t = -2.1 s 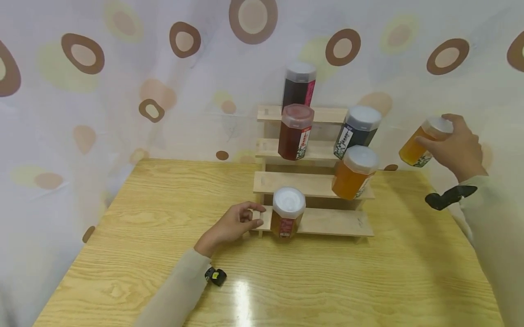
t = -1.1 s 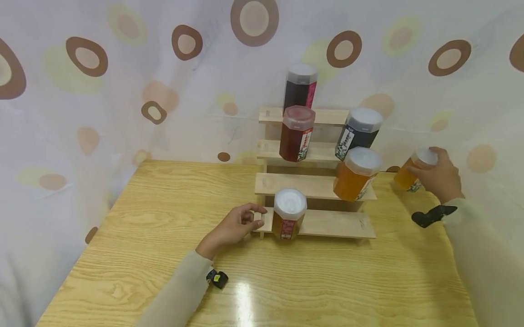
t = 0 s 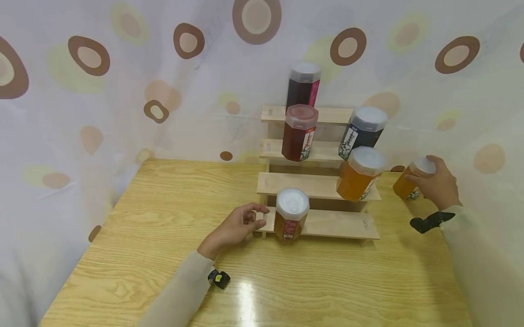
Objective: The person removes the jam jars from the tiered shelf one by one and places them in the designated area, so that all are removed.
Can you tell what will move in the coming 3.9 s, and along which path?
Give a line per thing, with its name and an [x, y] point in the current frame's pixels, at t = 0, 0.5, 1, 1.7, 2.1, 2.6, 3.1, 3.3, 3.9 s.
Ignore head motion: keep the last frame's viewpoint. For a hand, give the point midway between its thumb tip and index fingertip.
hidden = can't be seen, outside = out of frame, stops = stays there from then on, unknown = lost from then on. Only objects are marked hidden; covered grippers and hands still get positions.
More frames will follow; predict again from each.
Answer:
right hand: [419, 165] [420, 165] [420, 165] [430, 156] [432, 134] [425, 107] [411, 85] [402, 79] [377, 73]

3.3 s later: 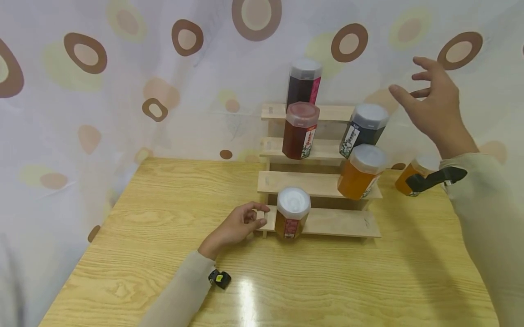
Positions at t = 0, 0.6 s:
right hand: [404, 76] [379, 70]

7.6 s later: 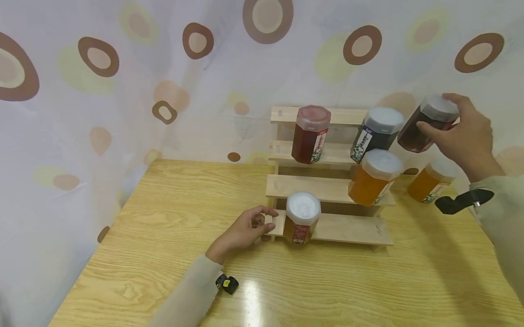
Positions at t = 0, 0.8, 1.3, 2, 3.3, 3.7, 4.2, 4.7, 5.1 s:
dark jam jar with pink label: [427, 124] [416, 153] [414, 162] [406, 174] [403, 179] stops
right hand: [435, 110] [417, 141] [414, 151] [406, 163] [403, 169] [404, 168] [417, 154] [419, 142] [415, 132]

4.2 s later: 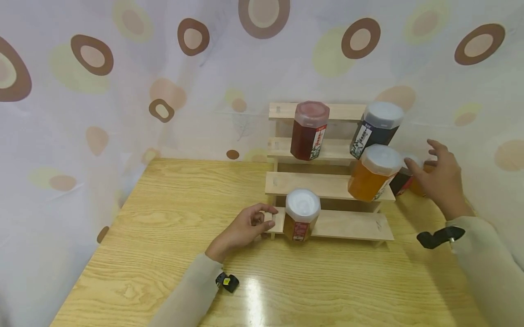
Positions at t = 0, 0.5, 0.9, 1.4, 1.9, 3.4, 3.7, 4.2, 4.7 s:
dark jam jar with white label: [377, 128] [377, 128] [377, 128] [377, 128] [377, 128] [375, 129] [375, 129] [379, 127] [397, 122]
right hand: [417, 149] [419, 137] [415, 127] [408, 121] [397, 119] [372, 115] [371, 114] [375, 111] [394, 104]

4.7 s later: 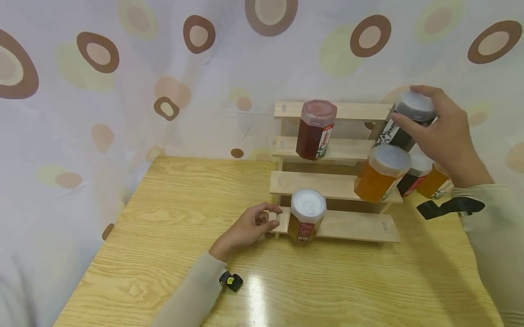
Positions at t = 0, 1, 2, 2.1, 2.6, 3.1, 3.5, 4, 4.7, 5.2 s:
dark jam jar with white label: [405, 122] [449, 130] [476, 160] [475, 165] [469, 183] [461, 193] [458, 196] [455, 199] [451, 203] [451, 203]
right hand: [403, 103] [453, 105] [478, 138] [479, 142] [472, 163] [465, 175] [462, 180] [458, 182] [454, 186] [453, 185]

